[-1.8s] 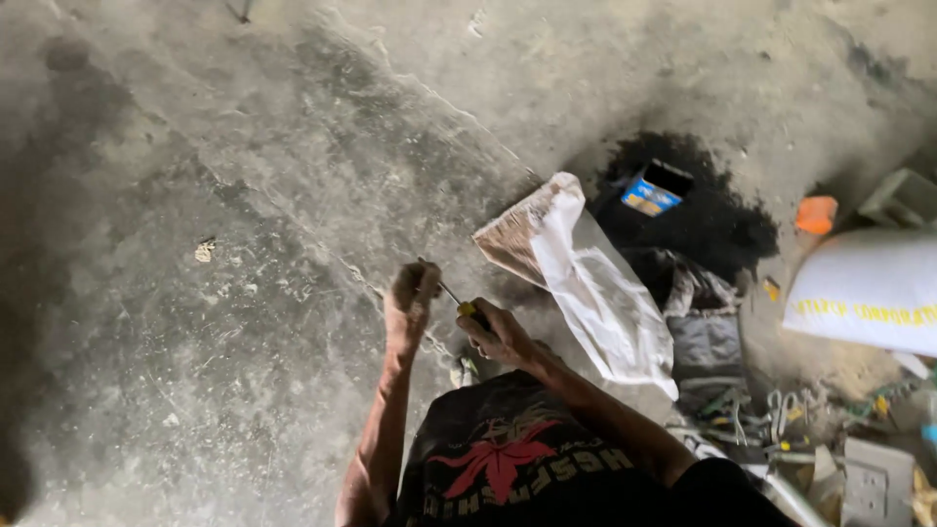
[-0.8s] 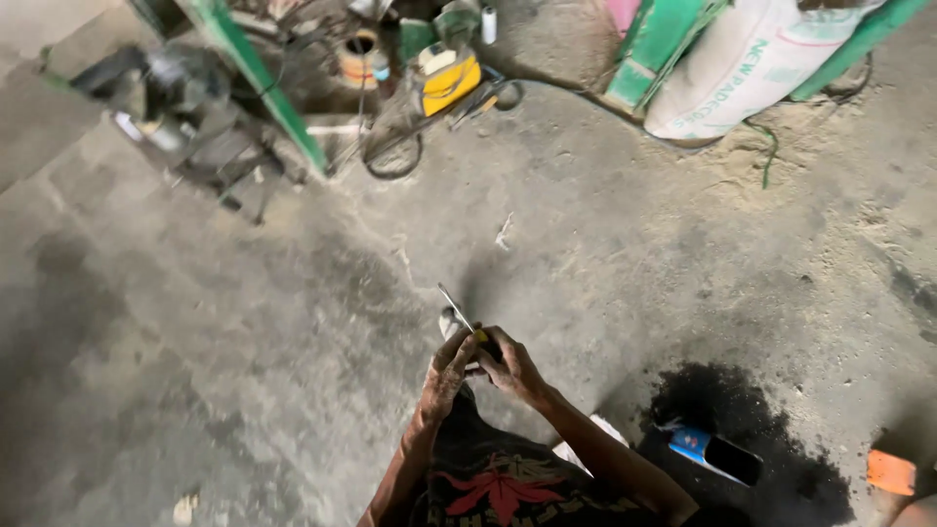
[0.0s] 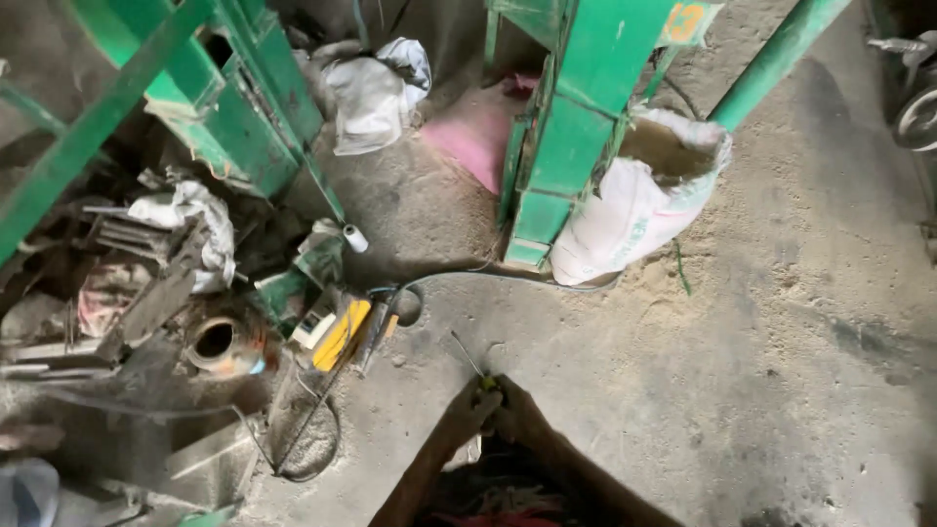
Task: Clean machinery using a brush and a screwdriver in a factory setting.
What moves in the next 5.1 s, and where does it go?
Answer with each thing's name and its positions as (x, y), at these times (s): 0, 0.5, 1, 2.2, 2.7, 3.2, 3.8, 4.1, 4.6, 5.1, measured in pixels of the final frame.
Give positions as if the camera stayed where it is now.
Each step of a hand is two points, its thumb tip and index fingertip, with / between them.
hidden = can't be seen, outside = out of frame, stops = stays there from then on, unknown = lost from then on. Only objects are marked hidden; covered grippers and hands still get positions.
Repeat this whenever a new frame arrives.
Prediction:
black and yellow screwdriver: (485, 381) (402, 173) (407, 23) outside outside outside outside outside outside outside
left hand: (501, 393)/(495, 374) (416, 193)/(418, 190) (405, 19)/(413, 25) outside outside outside outside outside outside outside
right hand: (487, 390)/(485, 377) (408, 193)/(406, 178) (401, 34)/(404, 31) outside outside outside outside outside outside outside

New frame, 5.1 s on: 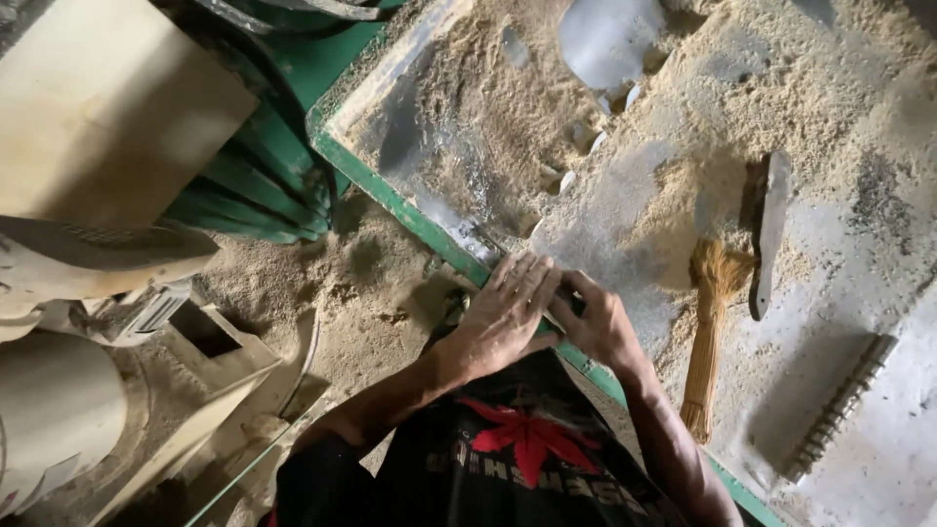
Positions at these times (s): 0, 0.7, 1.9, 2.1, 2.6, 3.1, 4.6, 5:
black and yellow screwdriver: (553, 288) (546, 284) (496, 303) (502, 293) (501, 279) (532, 316) (537, 294) (533, 286)
left hand: (565, 342)/(555, 269) (555, 317)/(534, 250) (503, 317)/(506, 258) (495, 295)/(507, 258) (514, 309)/(515, 245) (546, 340)/(543, 281) (561, 336)/(551, 258) (553, 329)/(521, 241)
right hand: (549, 301)/(553, 278) (545, 304)/(545, 267) (499, 326)/(482, 323) (506, 315)/(489, 317) (507, 289)/(492, 288) (548, 344)/(527, 347) (549, 319)/(546, 330) (548, 306)/(536, 313)

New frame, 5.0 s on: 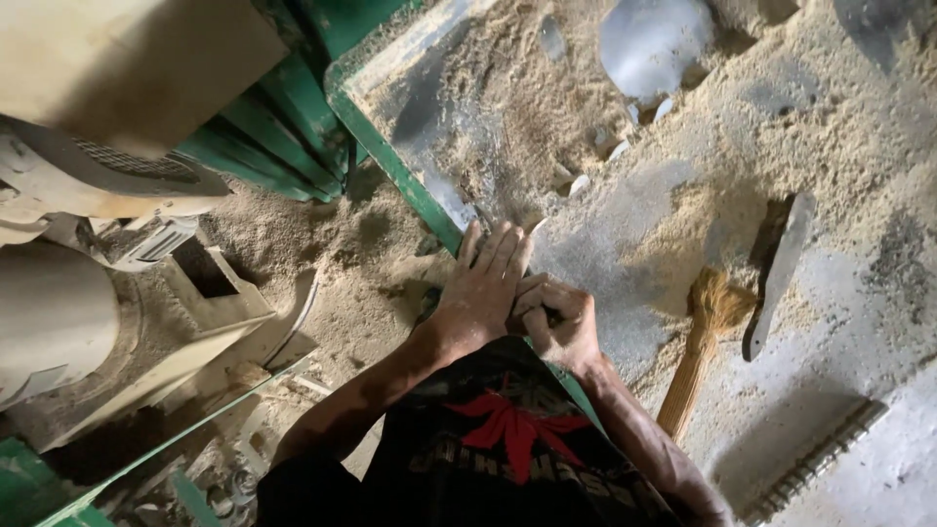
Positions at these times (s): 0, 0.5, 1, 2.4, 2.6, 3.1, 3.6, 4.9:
black and yellow screwdriver: (524, 285) (497, 248) (515, 294) (501, 288) (503, 293) (483, 229) (485, 246) (485, 263)
left hand: (537, 332)/(522, 238) (512, 297)/(509, 202) (530, 348)/(515, 253) (517, 349)/(499, 251) (508, 349)/(500, 257) (478, 242)/(479, 199) (496, 305)/(490, 202) (464, 275)/(487, 227)
right hand: (534, 307)/(521, 312) (507, 268)/(495, 270) (524, 322)/(511, 328) (509, 315)/(498, 320) (513, 322)/(495, 324) (493, 237)/(482, 250) (492, 278)/(474, 276) (486, 289)/(470, 287)

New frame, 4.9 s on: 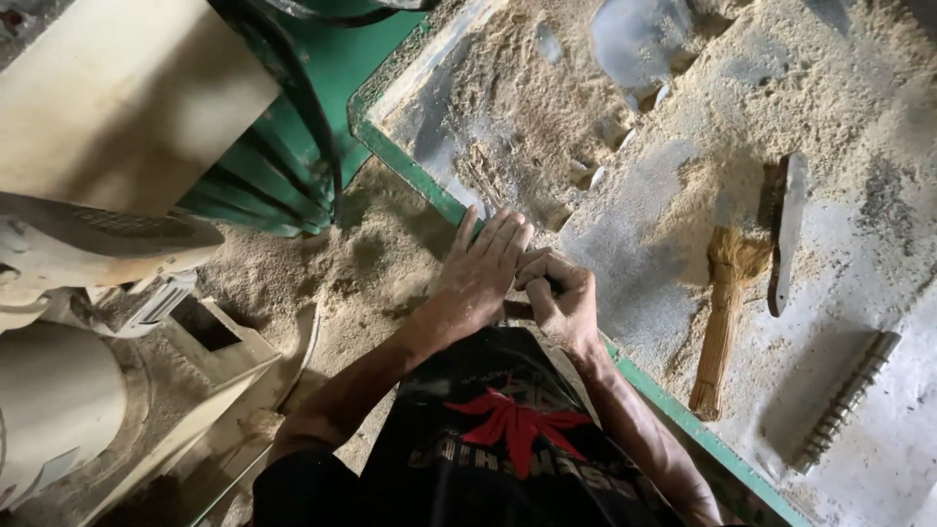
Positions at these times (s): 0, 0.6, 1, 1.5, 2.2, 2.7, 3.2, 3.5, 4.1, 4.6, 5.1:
black and yellow screwdriver: (527, 262) (521, 224) (530, 261) (522, 230) (592, 271) (597, 289) (576, 279) (569, 268) (579, 282) (581, 281) (589, 278)
left hand: (501, 277)/(521, 227) (524, 279)/(517, 192) (523, 301)/(527, 226) (529, 290)/(518, 202) (555, 303)/(531, 240) (557, 274)/(533, 245) (570, 290)/(549, 268) (565, 299)/(542, 260) (574, 294)/(547, 259) stops
right hand: (538, 286)/(523, 286) (533, 249)/(515, 251) (541, 288)/(523, 288) (534, 253)/(518, 251) (623, 303)/(608, 260) (611, 306)/(602, 276) (585, 293)/(577, 262) (582, 288)/(575, 258) (584, 298)/(576, 271) (585, 299)/(577, 275) (599, 297)/(590, 275)

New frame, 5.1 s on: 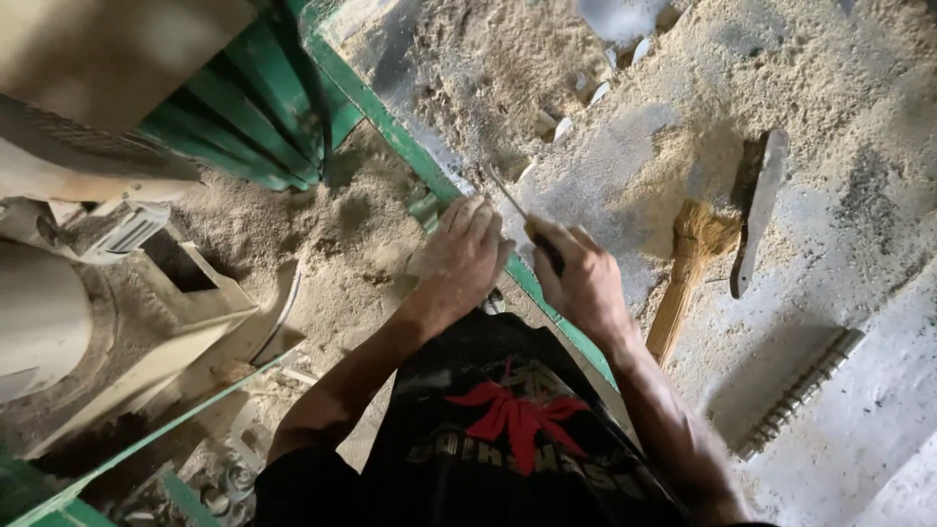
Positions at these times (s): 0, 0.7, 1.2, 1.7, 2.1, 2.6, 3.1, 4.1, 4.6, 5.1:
black and yellow screwdriver: (531, 227) (531, 238) (541, 215) (534, 238) (552, 237) (539, 201) (487, 97) (461, 91) (462, 98) (477, 71)
left hand: (514, 243)/(495, 214) (515, 249)/(496, 211) (513, 245)/(494, 212) (513, 243)/(493, 209) (513, 240)/(495, 210) (511, 178)/(511, 156) (489, 115)/(485, 104) (477, 110)/(468, 122) (473, 120)/(468, 141) (497, 99)/(476, 116)
right hand: (539, 247)/(533, 224) (535, 261)/(531, 230) (550, 232)/(543, 212) (537, 253)/(532, 228) (568, 256)/(562, 230) (576, 211)/(569, 191) (488, 28)/(477, 11) outside/(415, 27) outside/(433, 8) outside/(440, 6)

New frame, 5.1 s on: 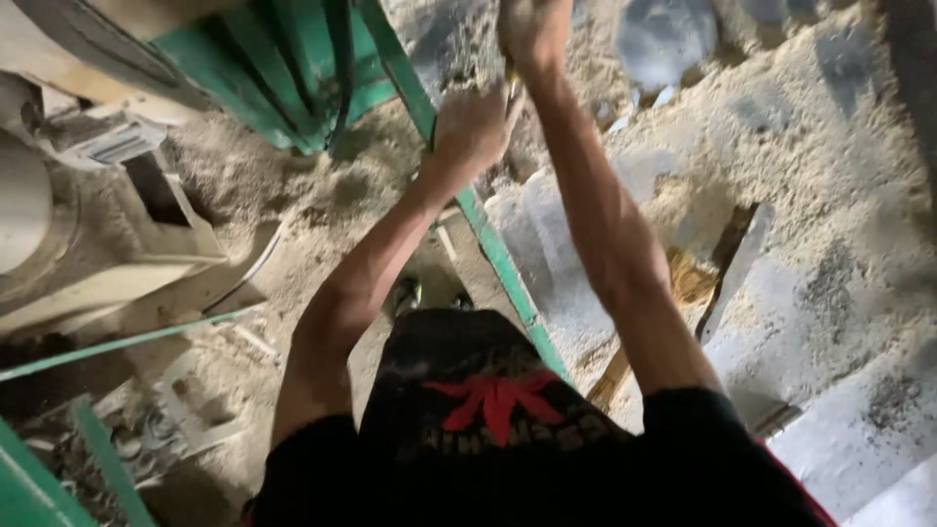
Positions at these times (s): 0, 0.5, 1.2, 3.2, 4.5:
black and yellow screwdriver: (512, 73) (501, 102) (482, 66) (467, 92) (480, 68)
left hand: (524, 103)/(501, 116) (493, 155)/(485, 156) (499, 103)/(474, 112) (484, 122)/(464, 134) (494, 109)/(473, 118)
right hand: outside/(493, 5) (493, 40)/(494, 54) outside outside outside

